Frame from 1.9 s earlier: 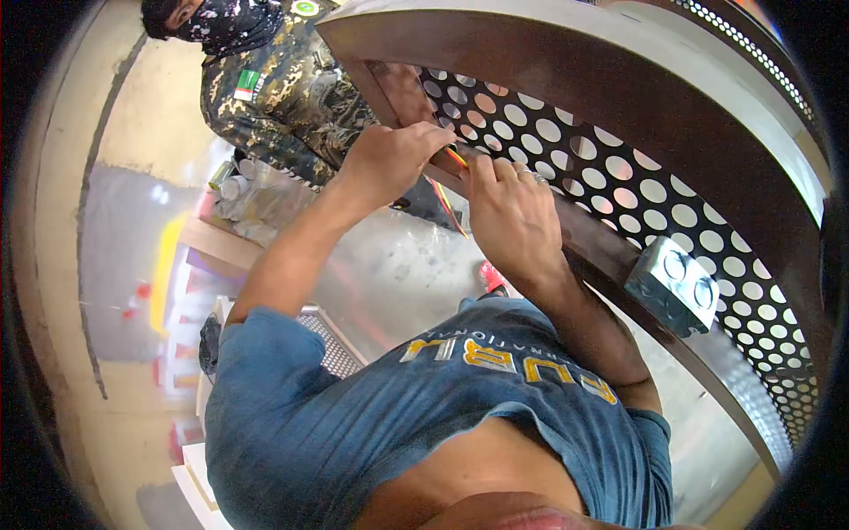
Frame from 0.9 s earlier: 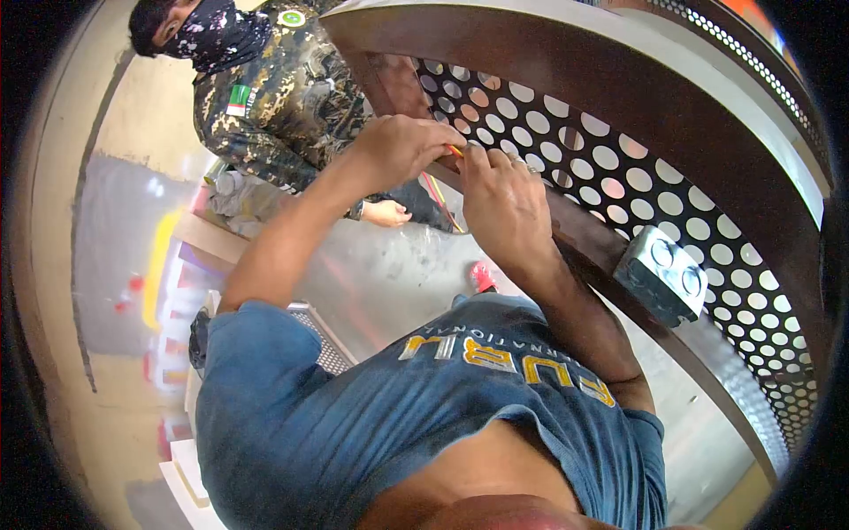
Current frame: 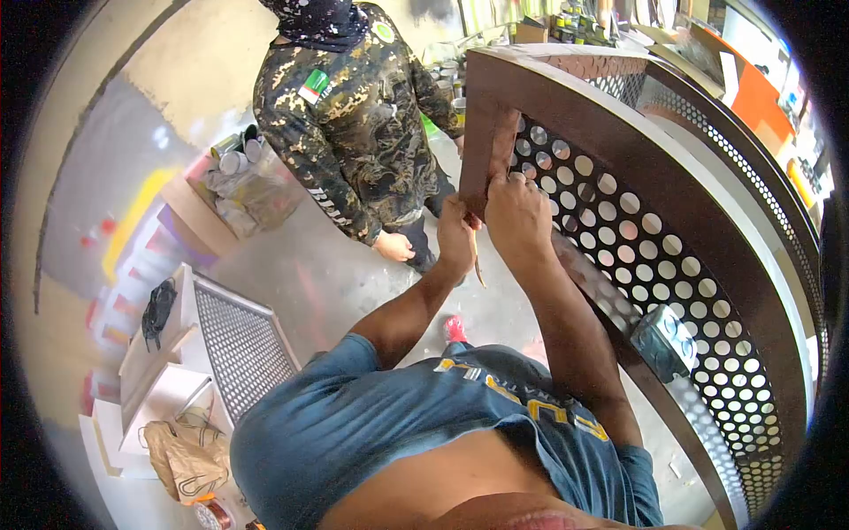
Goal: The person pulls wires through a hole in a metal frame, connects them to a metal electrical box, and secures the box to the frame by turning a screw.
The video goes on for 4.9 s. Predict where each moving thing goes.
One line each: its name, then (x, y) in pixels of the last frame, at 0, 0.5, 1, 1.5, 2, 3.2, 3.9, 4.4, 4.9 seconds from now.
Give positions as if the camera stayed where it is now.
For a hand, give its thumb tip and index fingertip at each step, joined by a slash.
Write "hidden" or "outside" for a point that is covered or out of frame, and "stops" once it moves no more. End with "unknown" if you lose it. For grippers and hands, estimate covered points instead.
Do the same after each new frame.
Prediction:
metal electrical box: (665, 343) (665, 343) (665, 343) (665, 343) (665, 343) (665, 343) (594, 292) (567, 265) (555, 227)
red, yellow and black wire bundle: (476, 228) (475, 217) (476, 222) (472, 217) (478, 221) (531, 219) (539, 236) (530, 224) (501, 202)
left hand: (462, 201)/(471, 200) (464, 207)/(471, 210) (485, 205)/(481, 213) (479, 207)/(477, 211) (483, 210)/(483, 211) (526, 207)/(532, 197) (542, 240)/(544, 231) (540, 238)/(549, 228) (531, 252)/(550, 243)
right hand: (496, 195)/(503, 191) (498, 196)/(504, 188) (496, 189)/(508, 192) (503, 192)/(512, 191) (503, 193)/(509, 187) (575, 264)/(582, 238) (620, 310)/(627, 287) (587, 277)/(595, 261) (567, 242)/(574, 224)

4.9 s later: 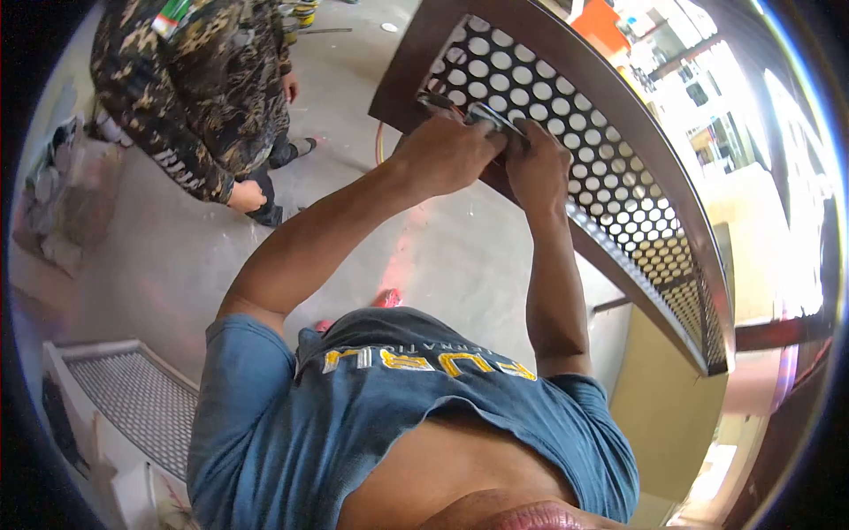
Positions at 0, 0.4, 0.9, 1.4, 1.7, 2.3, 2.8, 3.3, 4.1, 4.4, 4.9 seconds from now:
metal electrical box: (494, 126) (480, 123) (472, 116) (438, 126) (418, 161) (443, 111) (439, 112) (456, 117) stops
red, yellow and black wire bundle: (435, 106) (431, 104) (430, 106) (397, 118) (387, 159) (429, 111) (423, 111) (453, 121) (464, 128) (463, 125) (461, 122)
left hand: (479, 151)/(493, 140) (474, 146)/(494, 134) (466, 147)/(487, 125) (435, 155)/(450, 133) (417, 191)/(429, 172) (452, 151)/(465, 126) (447, 156)/(465, 133) (425, 130)/(423, 101) (427, 119)/(381, 46) (425, 121)/(387, 50) (429, 113)/(387, 51)
right hand: (514, 138)/(516, 122) (494, 169)/(505, 117) (484, 156)/(495, 106) (447, 167)/(461, 110) (431, 199)/(437, 146) (468, 152)/(462, 104) (455, 146)/(464, 103) (457, 150)/(483, 107) (469, 147)/(491, 109) stops

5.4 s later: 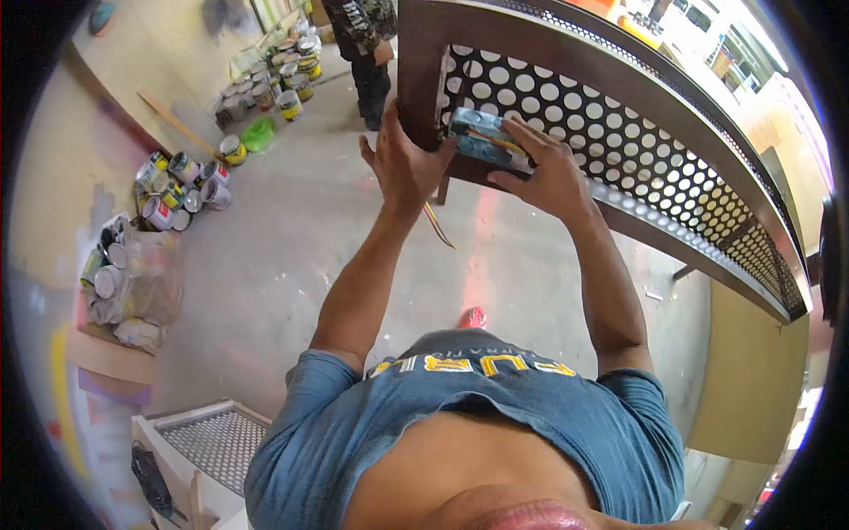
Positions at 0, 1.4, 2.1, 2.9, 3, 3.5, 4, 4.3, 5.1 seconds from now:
metal electrical box: (484, 136) (497, 140) (495, 132) (508, 133) (499, 121) (488, 128) (482, 116) (490, 138) (440, 231)
red, yellow and black wire bundle: (490, 138) (432, 218) (436, 224) (430, 216) (424, 208) (426, 190) (442, 129) (433, 202) (433, 202)
left hand: (457, 140)/(396, 102) (470, 137)/(483, 116) (471, 142)/(485, 118) (475, 136)/(484, 112) (474, 129)/(481, 102) (447, 113)/(474, 109) (450, 101)/(469, 97) (454, 127)/(474, 122) (409, 242)/(410, 225)
right hand: (498, 172)/(507, 121) (505, 155)/(501, 133) (502, 157)/(496, 127) (501, 168)/(500, 144) (486, 152)/(487, 136) (474, 143)/(476, 130) (446, 132)/(465, 112) (471, 167)/(482, 139) (475, 242)/(473, 212)

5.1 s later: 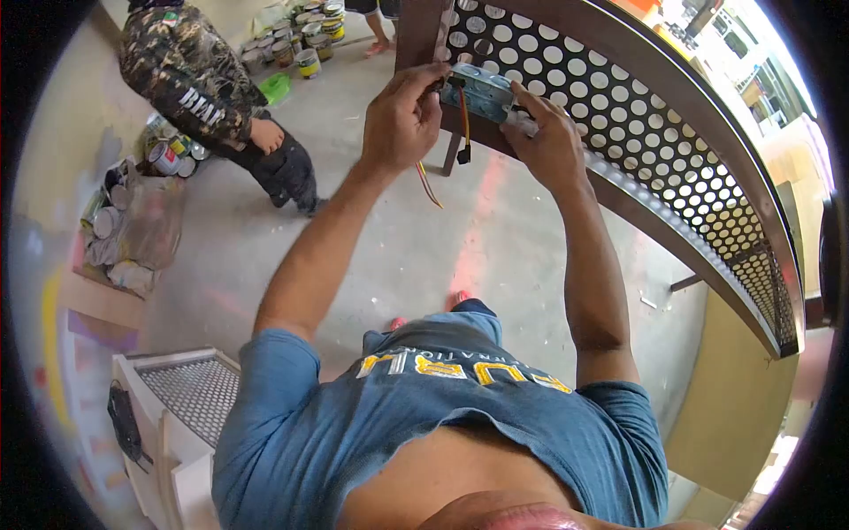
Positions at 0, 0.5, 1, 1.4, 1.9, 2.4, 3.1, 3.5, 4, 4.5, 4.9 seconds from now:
metal electrical box: (478, 94) (743, 446) hidden hidden outside outside outside outside outside outside outside
red, yellow and black wire bundle: (464, 117) (485, 208) hidden (676, 214) (429, 52) (344, 132) (322, 119) (348, 131) (325, 144) (369, 141) (349, 122)
left hand: (438, 93)/(444, 71) (675, 361)/(627, 339) unknown
right hand: (516, 124)/(519, 86) (674, 367)/(743, 322) unknown

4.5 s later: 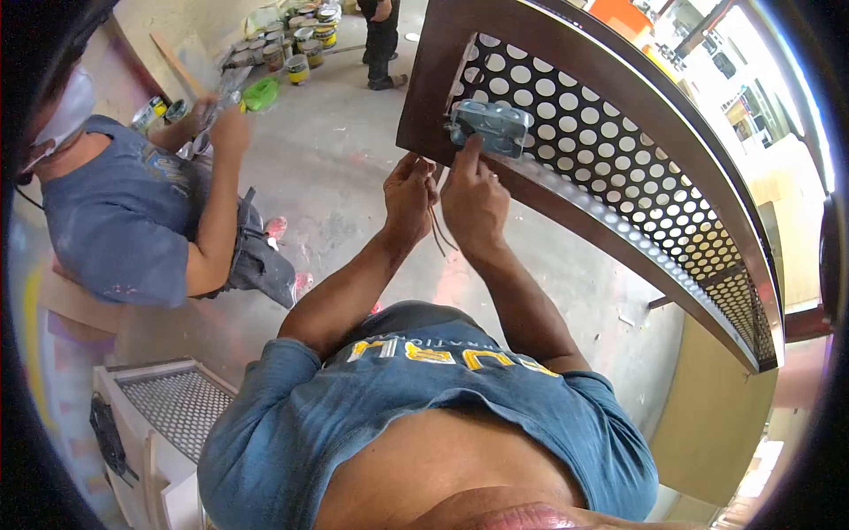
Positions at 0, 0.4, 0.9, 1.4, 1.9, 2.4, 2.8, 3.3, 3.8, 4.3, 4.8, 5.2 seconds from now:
metal electrical box: (491, 129) (492, 122) (485, 116) (489, 121) (495, 121) (499, 126) (496, 125) (500, 123) (488, 120) (488, 120) (512, 136) (525, 133)
red, yellow and black wire bundle: (434, 212) (423, 198) (421, 207) (412, 198) (412, 197) (414, 202) (407, 206) (417, 220) (474, 156) (487, 170) (487, 170) (419, 189)
left hand: (424, 159)/(425, 152) (417, 150)/(416, 157) (423, 160)/(423, 160) (420, 149)/(423, 149) (423, 151)/(425, 155) (425, 150)/(424, 158) (422, 151)/(422, 165) (430, 157)/(431, 169) (416, 155)/(424, 155) (448, 157)/(456, 111) (475, 151)/(510, 122) (479, 140)/(508, 117)
right hand: (458, 162)/(470, 138) (479, 139)/(482, 136) (477, 129)/(484, 131) (489, 141)/(495, 134) (486, 135)/(492, 130) (484, 132)/(491, 133) (484, 133)/(491, 130) (486, 133)/(492, 131) (464, 163)/(455, 170) (537, 160)/(540, 158) (539, 155)/(551, 143) (494, 143)/(496, 140)

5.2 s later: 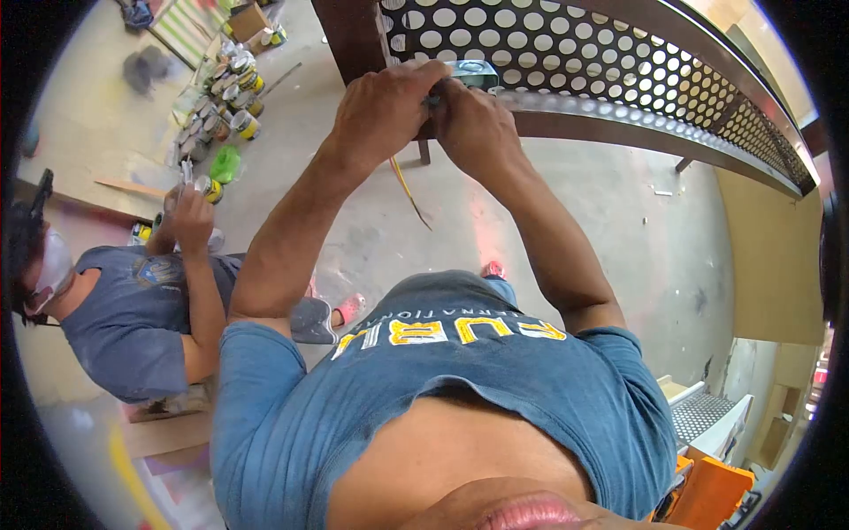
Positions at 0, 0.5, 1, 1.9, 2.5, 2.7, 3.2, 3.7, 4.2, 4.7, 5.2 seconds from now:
metal electrical box: (468, 78) (458, 79) (464, 69) (450, 80) (452, 78) (459, 75) (461, 77) (463, 82) (461, 71) (467, 62) (465, 71)
red, yellow and black wire bundle: (402, 180) (409, 195) (412, 204) (438, 197) (428, 198) (417, 192) (403, 182) (481, 118) stops
left hand: (430, 106)/(443, 69) (438, 103)/(427, 89) (436, 94)/(425, 90) (392, 152)/(403, 147) (384, 138)/(393, 151) (386, 138)/(395, 152) (379, 143)/(389, 142) (436, 118)/(418, 96) (435, 95)/(414, 78) (438, 90)/(419, 82) (432, 96)/(416, 79)
right hand: (445, 101)/(447, 96) (451, 98)/(458, 105) (465, 83)/(460, 98) (456, 106)/(444, 82) (448, 90)/(449, 84) (453, 90)/(454, 83) (471, 119)/(477, 82) (485, 116)/(477, 61) (484, 109)/(477, 60) (503, 93)/(488, 50) (518, 91)/(484, 60)

